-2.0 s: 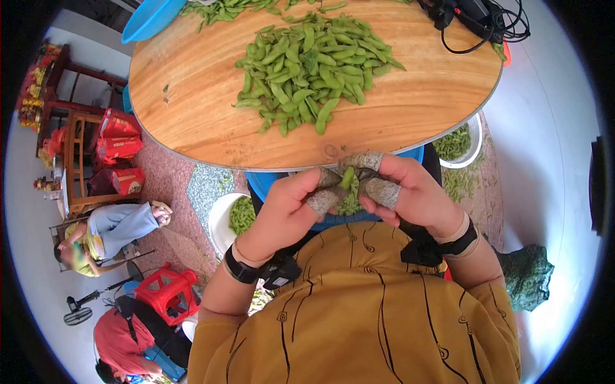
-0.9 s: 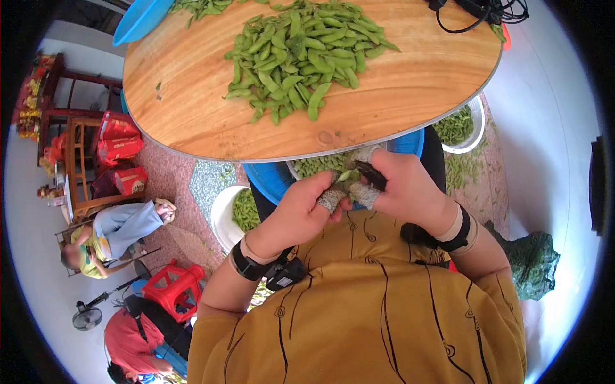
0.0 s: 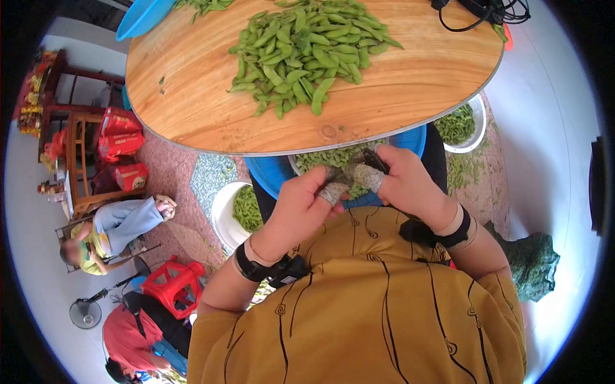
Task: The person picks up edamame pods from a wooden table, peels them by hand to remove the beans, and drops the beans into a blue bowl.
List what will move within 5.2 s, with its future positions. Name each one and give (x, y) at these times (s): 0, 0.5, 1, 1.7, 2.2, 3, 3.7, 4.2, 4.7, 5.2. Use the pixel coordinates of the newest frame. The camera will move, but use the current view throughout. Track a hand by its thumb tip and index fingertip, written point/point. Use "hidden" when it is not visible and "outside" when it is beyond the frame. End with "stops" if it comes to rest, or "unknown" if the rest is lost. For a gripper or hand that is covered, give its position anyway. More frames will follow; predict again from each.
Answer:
small black knife: (375, 161) (377, 164) (378, 158) (387, 159) (326, 110) (383, 147) (360, 158) (368, 151) (364, 151) (399, 200)
green edamame pod: (346, 177) (346, 199) (352, 175) (286, 190) (254, 197) hidden hidden hidden hidden hidden
green edamame pod: (321, 94) (321, 94) (321, 94) (321, 94) (319, 93) (360, 190) (339, 149) (337, 144) (343, 151) (341, 165)
left hand: (333, 187)/(344, 186) (342, 189)/(353, 185) (346, 183)/(359, 168) (330, 175)/(340, 153) (248, 207)/(250, 187) (333, 202)/(343, 191) (325, 181)/(336, 157) (325, 172)/(332, 153) (318, 174)/(331, 155) (343, 181)/(341, 160)
right hand: (364, 172)/(369, 162) (357, 178)/(354, 174) (374, 173)/(372, 160) (386, 171)/(387, 158) (322, 119)/(334, 100) (362, 168)/(352, 154) (370, 182)/(348, 163) (374, 170)/(347, 134) (370, 167)/(341, 142) (364, 164)/(347, 163)

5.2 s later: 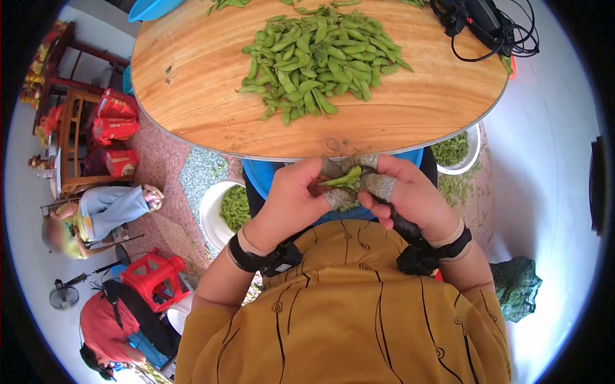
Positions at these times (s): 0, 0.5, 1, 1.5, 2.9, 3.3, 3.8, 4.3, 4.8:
small black knife: (396, 217) (388, 223) (374, 174) (371, 182) (368, 172) (348, 117) (362, 147) (367, 164) (364, 167)
green edamame pod: (343, 178) (345, 180) (343, 180) (344, 196) hidden hidden hidden hidden hidden
green edamame pod: (324, 102) (324, 102) (324, 102) (324, 102) (324, 102) (329, 105) (332, 175) (337, 157) (341, 160)
left hand: (343, 194)/(343, 172) (324, 198)/(327, 185) (326, 203)/(333, 192) (339, 201)/(344, 209) (312, 184)/(320, 176) (306, 184)/(309, 178) (277, 199)/(281, 185) (323, 186)/(335, 172) (314, 185)/(329, 169)
right hand: (367, 180)/(350, 177) (367, 193)/(352, 187) (366, 188)/(358, 185) (359, 199)/(356, 198) (367, 184)/(370, 169) (344, 124)/(342, 105) (347, 162)/(333, 159) (363, 183)/(346, 169) (361, 181)/(339, 164)

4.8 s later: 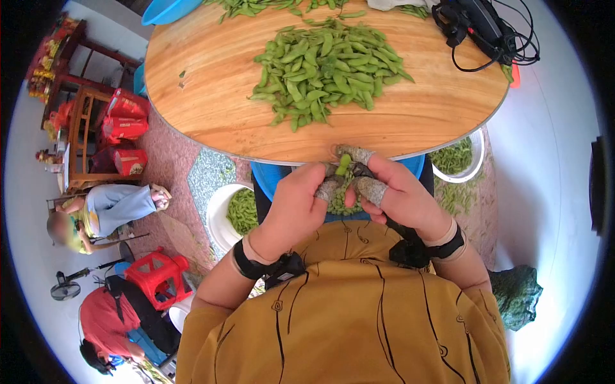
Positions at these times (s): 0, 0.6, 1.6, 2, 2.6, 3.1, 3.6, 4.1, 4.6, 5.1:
small black knife: (364, 172) (372, 172) (370, 178) (369, 179) (379, 175) (375, 187) (373, 193) (375, 182) (372, 180) (367, 179)
green edamame pod: (343, 165) (345, 164) (344, 169) (349, 175) (344, 177) (349, 185) (350, 204) (351, 194) (351, 189) (345, 190)
left hand: (318, 187)/(332, 174) (327, 191)/(345, 180) (326, 197)/(342, 187) (331, 194)/(341, 183) (334, 201)/(345, 194) (322, 205)/(331, 196) (335, 214)/(351, 218) (335, 204)/(357, 210) (335, 196)/(355, 199) (330, 198)/(351, 205)
right hand: (361, 185)/(341, 169) (375, 191)/(352, 166) (374, 197)/(359, 185) (368, 193)/(353, 188) (382, 192)/(365, 184) (382, 202)/(361, 190) (373, 200)/(352, 197) (357, 197)/(349, 188) (359, 194)/(353, 191) (356, 192)/(351, 193)

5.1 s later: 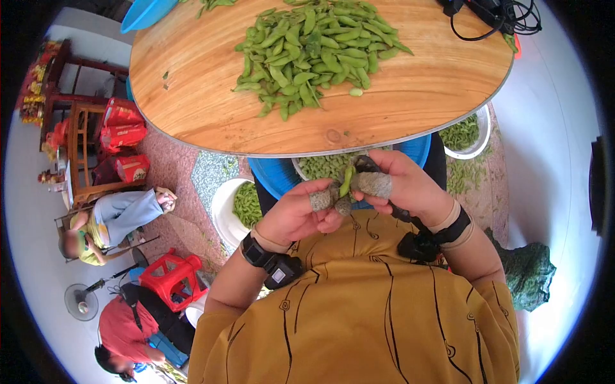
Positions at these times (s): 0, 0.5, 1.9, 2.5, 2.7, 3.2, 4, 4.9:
small black knife: (369, 166) (371, 163) (355, 108) (352, 147) (315, 96) (376, 128) (374, 160) (372, 164)
green edamame pod: hidden hidden hidden hidden hidden (337, 129) (345, 151) (347, 162)
left hand: (330, 191)/(354, 195) (346, 196)/(345, 194) (280, 144)/(269, 129) (285, 128)/(279, 119) (286, 134)/(282, 116) (325, 144)/(335, 130) (320, 175)/(340, 160) (334, 178)/(337, 163)
right hand: (358, 182)/(352, 183) (353, 184)/(350, 176) (366, 120)/(364, 106) (349, 150)/(351, 135) (326, 113)/(331, 94) (363, 147)/(352, 124) (386, 183)/(352, 154) (372, 182)/(356, 180)

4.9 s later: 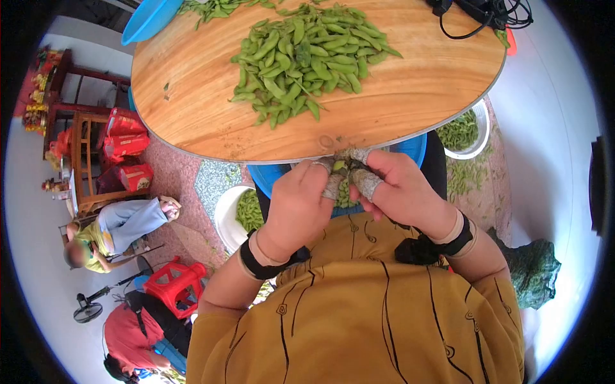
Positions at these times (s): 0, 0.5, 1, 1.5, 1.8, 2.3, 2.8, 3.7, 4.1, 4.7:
small black knife: (363, 167) (368, 176) (373, 183) (366, 178) (366, 178) (369, 181) (357, 188) (316, 111) (342, 109) (504, 140)
green edamame pod: (338, 166) (336, 174) (334, 192) (338, 188) (338, 190) (333, 194) (335, 188) hidden hidden hidden
left hand: (327, 182)/(329, 167) (330, 200)/(346, 191) (325, 199)/(336, 206) (325, 188)/(335, 184) (326, 191)/(336, 193) (318, 188)/(334, 186) (320, 188)/(329, 192) (246, 231)/(234, 237) (280, 197)/(277, 188) (325, 133)/(319, 120)
right hand: (364, 184)/(348, 183) (357, 189)/(353, 175) (351, 201)/(345, 187) (352, 191)/(343, 179) (350, 193)/(344, 185) (347, 195)/(338, 183) (349, 198)/(352, 184) (312, 119)/(316, 104) (336, 124)/(342, 112) (493, 131)/(492, 127)

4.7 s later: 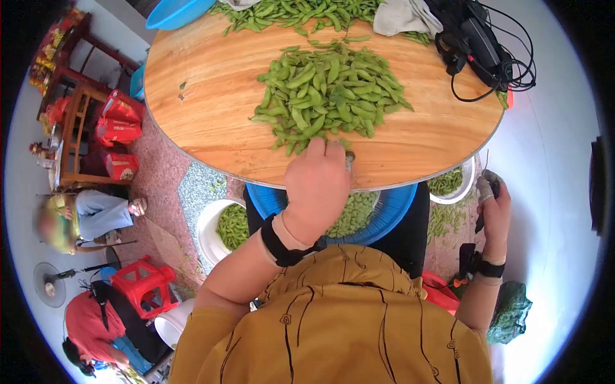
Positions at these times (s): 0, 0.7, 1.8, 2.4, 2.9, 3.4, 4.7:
small black knife: (488, 192) (362, 158) (381, 237) (373, 271) (366, 206) (365, 205) (358, 219)
green edamame pod: hidden (311, 180) (332, 201) (336, 197) (345, 197) (344, 200) hidden
left hand: (337, 169)/(335, 156) (309, 192)/(308, 182) (327, 213)/(333, 207) (317, 218)/(334, 199) (330, 213)/(343, 200) (324, 212)/(332, 202) (249, 235)/(241, 231)
right hand: (479, 184)/(479, 180) (358, 167)/(370, 153) (367, 219)/(357, 203) (360, 256)/(346, 253) (369, 225)/(359, 221) (365, 219)/(347, 206) (372, 224)/(368, 212)

